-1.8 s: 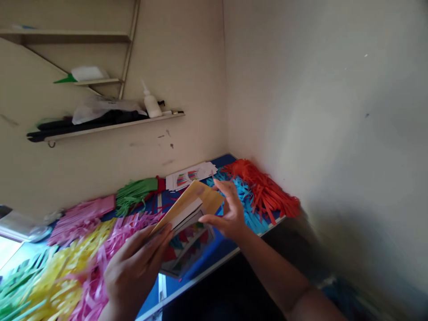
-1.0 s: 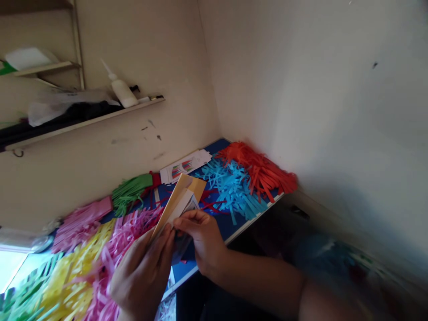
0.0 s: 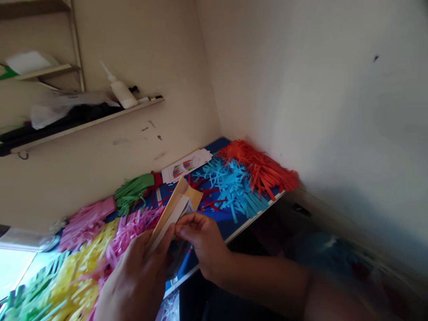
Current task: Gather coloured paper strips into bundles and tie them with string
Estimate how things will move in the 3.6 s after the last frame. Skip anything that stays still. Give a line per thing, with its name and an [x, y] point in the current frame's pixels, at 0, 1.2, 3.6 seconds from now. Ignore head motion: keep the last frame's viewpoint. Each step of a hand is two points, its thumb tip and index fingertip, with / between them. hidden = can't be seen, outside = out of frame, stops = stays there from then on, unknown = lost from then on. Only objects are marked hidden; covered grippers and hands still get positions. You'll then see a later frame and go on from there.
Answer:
tan paper sheet: [181, 198] [179, 201] [166, 291]
clear packet with printed card: [179, 221] [179, 258] hidden
left hand: [159, 253]/[173, 226] [147, 265]/[157, 236] outside/[106, 312]
right hand: [173, 228]/[182, 223] [176, 234]/[185, 226] [181, 265]/[194, 267]

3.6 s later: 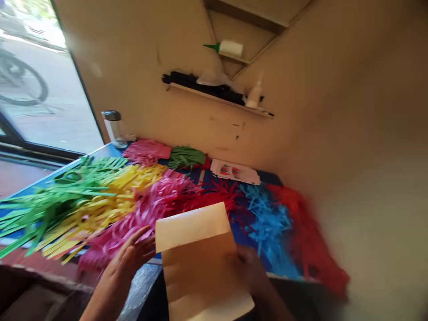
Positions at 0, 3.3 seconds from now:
tan paper sheet: [201, 263] [211, 161]
right hand: [224, 255]/[222, 265] [205, 297]/[200, 292]

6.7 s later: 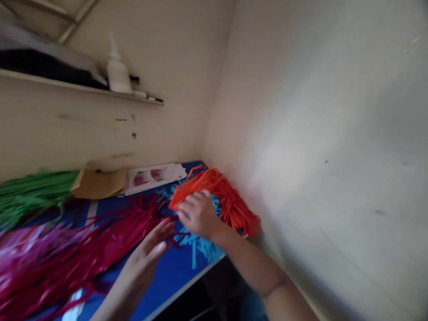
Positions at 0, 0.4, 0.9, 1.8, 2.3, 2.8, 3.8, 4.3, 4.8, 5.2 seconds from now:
orange fringed paper sheet: [191, 191] [151, 253] [156, 258] [176, 256] [156, 269] [108, 304] [142, 305] [141, 297] stops
pile of dark red paper strips: [94, 250] [94, 250] [94, 250] [104, 234] stops
left hand: [163, 244]/[165, 234] [134, 269]/[137, 261] [99, 310]/[78, 287] [117, 263]/[116, 251] [112, 300]/[122, 270] outside outside/[134, 310] outside/[133, 311] [115, 307]/[111, 314] [116, 302]/[107, 320]
right hand: [182, 212]/[182, 213] [178, 262]/[175, 267] [175, 246]/[174, 257] [191, 252]/[188, 247] [170, 268]/[163, 256] unknown

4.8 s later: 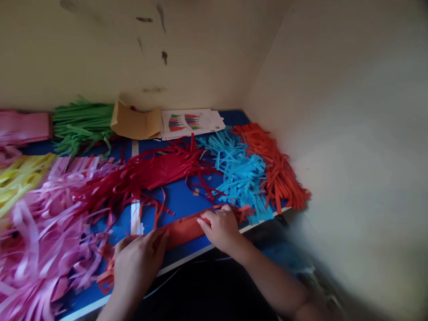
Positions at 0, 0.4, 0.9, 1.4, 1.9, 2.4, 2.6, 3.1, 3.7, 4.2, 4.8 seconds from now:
orange fringed paper sheet: [182, 231] [183, 230] [185, 227] [185, 225] [181, 225] [181, 225] [186, 221] [183, 222] [181, 221] [179, 227] [181, 225]
left hand: [165, 233]/[162, 233] [165, 228]/[159, 236] [165, 232]/[170, 228] [167, 243]/[173, 239] [166, 237]/[168, 236] [169, 229]/[162, 240] [166, 226]/[165, 229] [179, 233]/[177, 230] [173, 226]/[172, 227] [160, 236]/[169, 233] [161, 231]/[156, 236]
right hand: [199, 219]/[204, 222] [197, 216]/[204, 218] [201, 210]/[210, 211] [205, 227]/[195, 224] [198, 220]/[201, 222] [197, 213]/[204, 216] [203, 208]/[208, 206] [195, 224]/[196, 223] [193, 215]/[194, 216] [193, 221]/[193, 223] [200, 214]/[206, 215]

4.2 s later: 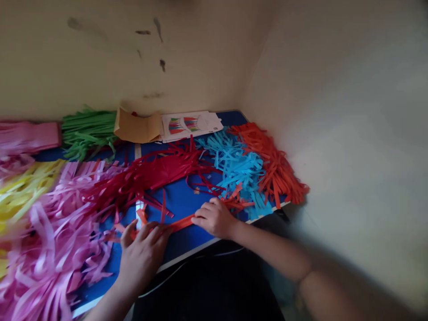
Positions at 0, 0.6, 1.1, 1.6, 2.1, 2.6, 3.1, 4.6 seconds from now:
orange fringed paper sheet: [181, 224] [183, 222] [169, 228] [182, 222] [182, 222] [180, 222] [181, 223] hidden
left hand: [164, 233]/[171, 230] [164, 228]/[159, 234] [149, 226]/[148, 222] [176, 224]/[183, 223] [165, 232]/[167, 232] [166, 227]/[171, 225] [174, 227]/[180, 228] unknown
right hand: [194, 217]/[194, 220] [201, 211]/[207, 212] [190, 218]/[193, 222] [187, 219]/[189, 220] [198, 216]/[201, 213] [197, 211]/[199, 212] [188, 222]/[192, 222] [202, 198]/[198, 197]

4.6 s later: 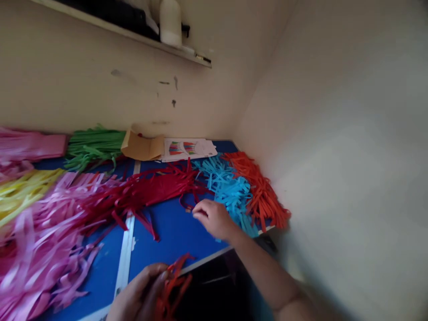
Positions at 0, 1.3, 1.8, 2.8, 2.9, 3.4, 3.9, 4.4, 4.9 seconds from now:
orange fringed paper sheet: hidden [179, 281] [184, 278] [189, 280] [189, 282] [189, 283] [193, 282] [185, 288] [213, 289]
white string: hidden hidden hidden hidden hidden hidden hidden [231, 271] [220, 284]
right hand: [195, 214]/[191, 213] [187, 276]/[187, 275] [193, 276]/[193, 281] [198, 276]/[201, 282] [199, 277]/[201, 283] [201, 277]/[203, 285] [203, 279]/[206, 287] [215, 268]/[215, 270] [225, 282]/[225, 279]

